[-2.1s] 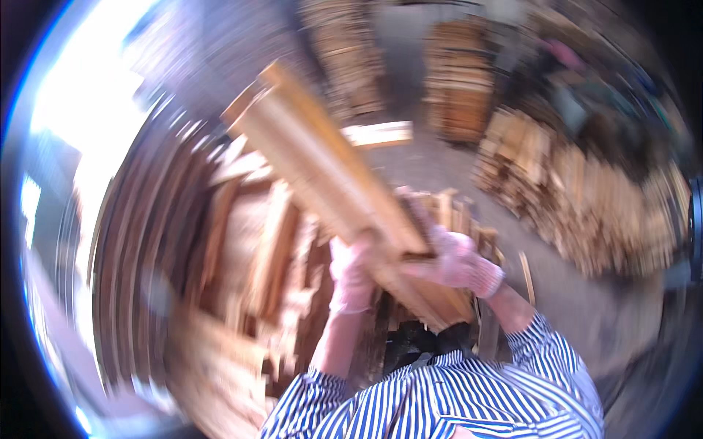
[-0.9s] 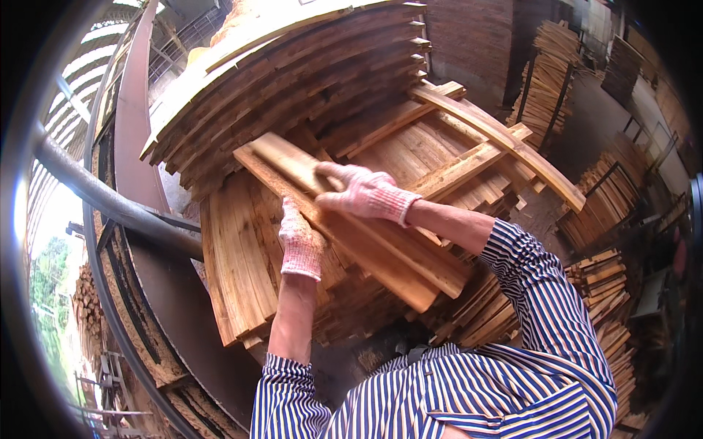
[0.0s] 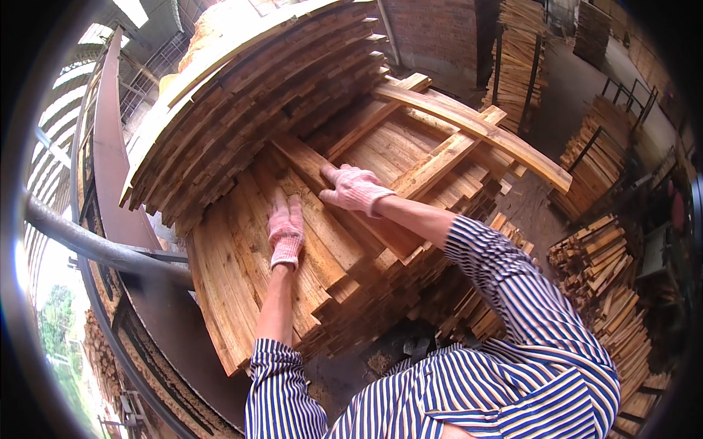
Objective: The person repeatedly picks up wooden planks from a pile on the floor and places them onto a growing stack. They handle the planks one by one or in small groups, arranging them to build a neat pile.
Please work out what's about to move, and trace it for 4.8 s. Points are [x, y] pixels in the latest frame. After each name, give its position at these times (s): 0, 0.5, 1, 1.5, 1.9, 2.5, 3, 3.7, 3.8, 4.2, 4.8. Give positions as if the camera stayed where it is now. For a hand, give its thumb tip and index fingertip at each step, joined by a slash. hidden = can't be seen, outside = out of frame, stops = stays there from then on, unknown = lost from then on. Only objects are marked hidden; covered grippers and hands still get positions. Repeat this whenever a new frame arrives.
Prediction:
bunch of wooden planks: [324, 214] [346, 208] [318, 227] stops
long narrow wooden strip: [479, 127] [479, 127] [473, 132] [286, 180] [233, 221] [244, 215] stops
bunch of wooden planks: hidden hidden hidden hidden hidden [496, 278] [481, 279] [482, 304] [479, 311] [480, 319] [524, 244]
left hand: [294, 196]/[279, 191] [315, 198]/[300, 186] [305, 205]/[288, 198] [330, 211]/[326, 223] [295, 251]/[293, 245] [440, 321]/[439, 316] [452, 295]/[446, 296] [468, 329]/[461, 330] [476, 337]/[465, 334] [480, 304]/[484, 317] [518, 267]/[506, 260]
right hand: [323, 194]/[328, 171] [323, 173]/[325, 159] [446, 122]/[429, 104] [245, 209]/[253, 203] [216, 260]/[207, 251] [509, 272]/[520, 267] [470, 291]/[490, 291] [475, 316]/[479, 319] [477, 318]/[485, 319] [488, 299]/[478, 306] [538, 296]/[520, 272]

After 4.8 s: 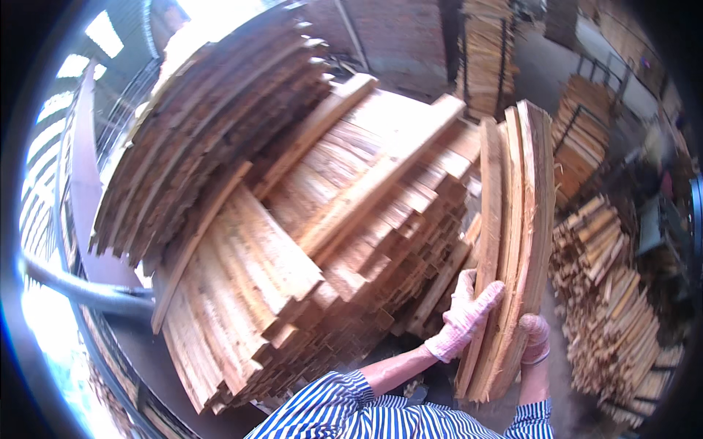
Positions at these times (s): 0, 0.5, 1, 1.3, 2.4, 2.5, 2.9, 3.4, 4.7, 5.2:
long narrow wooden strip: [198, 239] [198, 239] [198, 239] [198, 239] [198, 239] [198, 239] [208, 240] [221, 199] hidden hidden
bunch of wooden planks: [507, 252] [312, 229] [275, 257] [283, 256] [293, 200] [300, 197] [316, 204] [303, 198] stops
bunch of wooden planks: [506, 283] [506, 283] [506, 283] [506, 283] [506, 283] [506, 283] [506, 283] [506, 283] [477, 304] [482, 306]
left hand: [500, 286]/[485, 274] [285, 241]/[318, 207] [223, 245]/[232, 235] [237, 240]/[244, 232] [292, 196]/[280, 187] [320, 213]/[294, 183] [225, 222]/[204, 211] [230, 204]/[219, 181] [443, 331]/[446, 330] [463, 329]/[455, 325]
right hand: [526, 320]/[505, 288] [321, 281]/[320, 179] [308, 192]/[311, 170] [272, 201]/[282, 190] [285, 181]/[288, 151] [316, 166]/[316, 138] [310, 175]/[304, 152] [515, 250]/[522, 248] [464, 313]/[478, 318] [481, 316]/[477, 317]

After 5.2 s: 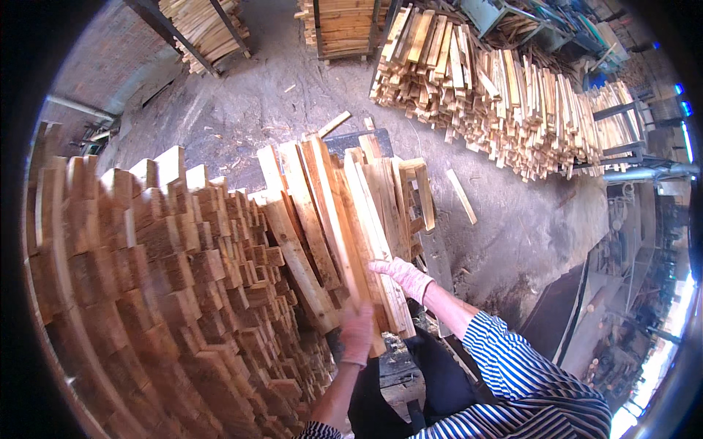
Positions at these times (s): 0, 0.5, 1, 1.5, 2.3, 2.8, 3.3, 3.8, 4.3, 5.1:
bunch of wooden planks: [362, 244] [381, 290] [389, 302] [387, 301] hidden outside [137, 422] outside [119, 415] [69, 377]
left hand: [367, 302]/[356, 300] [405, 364]/[381, 350] [435, 345]/[442, 338] [379, 297]/[387, 292] unknown
right hand: [372, 268]/[369, 265] [412, 309]/[398, 311] [388, 307]/[395, 305] [382, 289]/[379, 289] unknown

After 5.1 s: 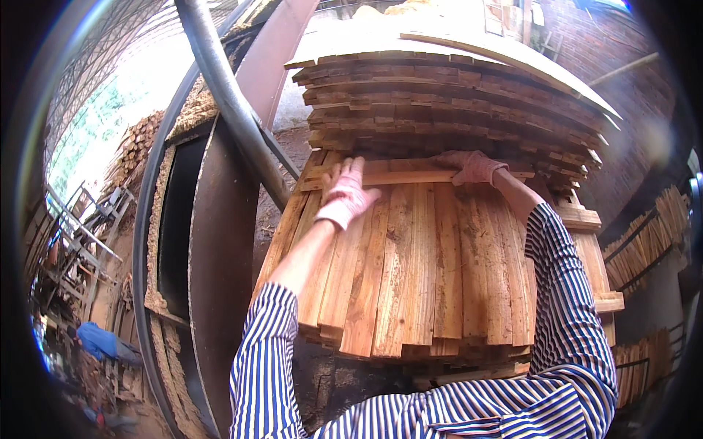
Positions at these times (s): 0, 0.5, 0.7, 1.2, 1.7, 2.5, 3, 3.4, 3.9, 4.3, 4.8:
long narrow wooden strip: [412, 173] [435, 168] [425, 169] [415, 159] stops
bunch of wooden planks: [491, 420] [491, 420] [491, 420] [491, 420] [491, 420] [471, 421] [480, 421] outside [464, 433] [555, 398] [587, 312]
left hand: [378, 193]/[356, 158] [328, 180]/[332, 156] [305, 183]/[310, 160] [311, 300]/[303, 282] [406, 392]/[396, 387] [437, 422]/[437, 406] [454, 424]/[452, 420] outside [473, 427]/[466, 428] [533, 422]/[530, 413] [587, 282]/[581, 276]
right hand: [453, 183]/[434, 157] [433, 180]/[415, 156] [427, 192]/[412, 163] [540, 381]/[560, 351] [501, 428]/[511, 428] [457, 418]/[452, 432] [467, 423]/[455, 421] outside [477, 422]/[475, 422] [541, 428]/[566, 418] [605, 316]/[626, 270]

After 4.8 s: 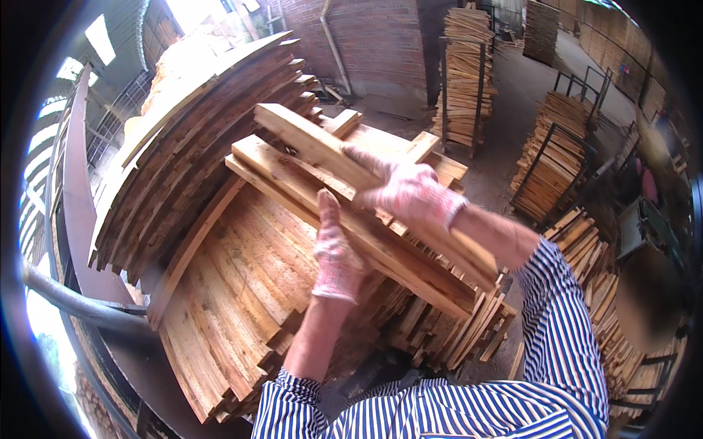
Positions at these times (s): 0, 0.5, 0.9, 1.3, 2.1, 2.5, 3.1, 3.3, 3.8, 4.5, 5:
bunch of wooden planks: [357, 214] [334, 225] [332, 208] [321, 212] [361, 175] [337, 164] stops
bunch of wooden planks: hidden hidden hidden hidden hidden hidden [468, 324] [468, 324] [468, 324] [468, 324] [469, 338]
brown wooden plank: hidden hidden hidden hidden hidden hidden [405, 299] [413, 304] [425, 314] [447, 314] [416, 296]
left hand: [319, 204]/[337, 193] [278, 199]/[319, 199] [283, 184]/[315, 176] [269, 184]/[300, 179] [338, 185]/[331, 157] [524, 208]/[523, 199] [401, 336]/[383, 330] [408, 337]/[391, 333] [415, 363]/[409, 357] [445, 362]/[439, 358] [431, 364]/[428, 363]
right hand: [362, 203]/[356, 148] [319, 165]/[324, 154] [328, 158]/[324, 143] [290, 178]/[300, 157] [379, 150]/[380, 125] [492, 307]/[500, 304] [439, 353]/[440, 353] [420, 333]/[424, 332] [426, 331]/[434, 332] [542, 283]/[554, 282] [470, 345]/[482, 346]

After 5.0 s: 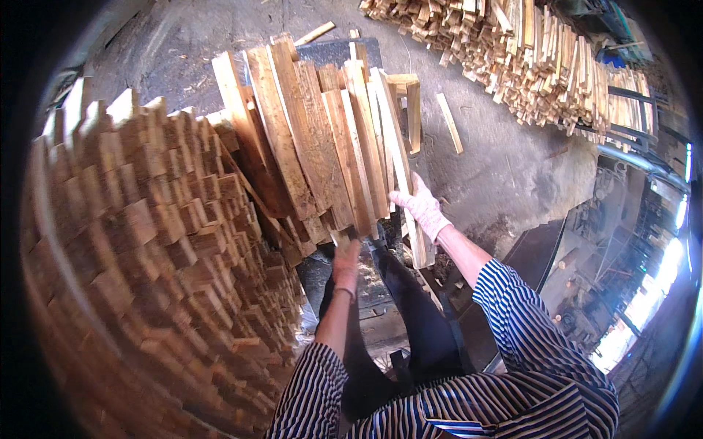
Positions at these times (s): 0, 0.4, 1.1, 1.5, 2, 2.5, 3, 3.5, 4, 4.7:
bunch of wooden planks: [379, 162] [360, 152] [356, 161] [360, 177] [386, 257] [349, 197] hidden [81, 364] hidden hidden
left hand: [361, 243]/[356, 237] [355, 218]/[327, 227] [348, 221]/[343, 225] [365, 231]/[367, 224] [390, 311]/[393, 293] [361, 296]/[327, 248] unknown
right hand: [392, 195]/[411, 172] [351, 184]/[375, 165] [358, 187]/[382, 171] [375, 202]/[373, 195] [397, 281]/[388, 273] [384, 286]/[370, 277] unknown

